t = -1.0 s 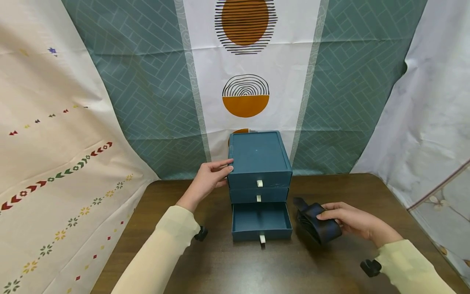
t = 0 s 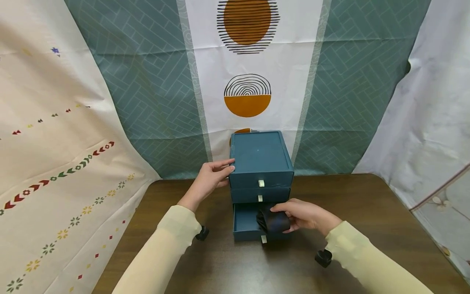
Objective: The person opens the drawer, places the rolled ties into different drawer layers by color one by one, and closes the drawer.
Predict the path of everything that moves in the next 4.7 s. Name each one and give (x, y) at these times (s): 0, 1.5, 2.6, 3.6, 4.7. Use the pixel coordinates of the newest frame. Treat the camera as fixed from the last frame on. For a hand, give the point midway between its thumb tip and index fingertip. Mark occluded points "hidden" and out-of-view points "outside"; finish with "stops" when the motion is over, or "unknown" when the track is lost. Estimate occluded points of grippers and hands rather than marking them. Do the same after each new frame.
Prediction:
dark navy rolled tie: (273, 220) (263, 218) (263, 217) (258, 213) (258, 213)
right hand: (271, 214) (264, 211) (270, 210) (268, 241) (260, 241)

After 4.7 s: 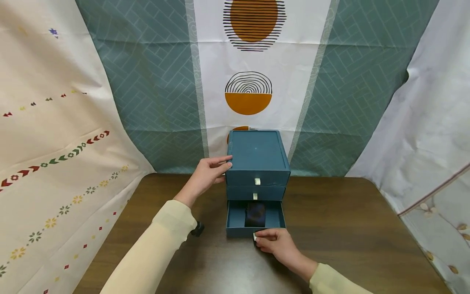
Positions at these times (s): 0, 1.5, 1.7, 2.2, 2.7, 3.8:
teal drawer with white pull tab: (256, 224) (255, 220) (255, 219) (255, 217) (255, 214) (255, 208)
right hand: (254, 238) (254, 232) (254, 231) (254, 227) (254, 222) (253, 213)

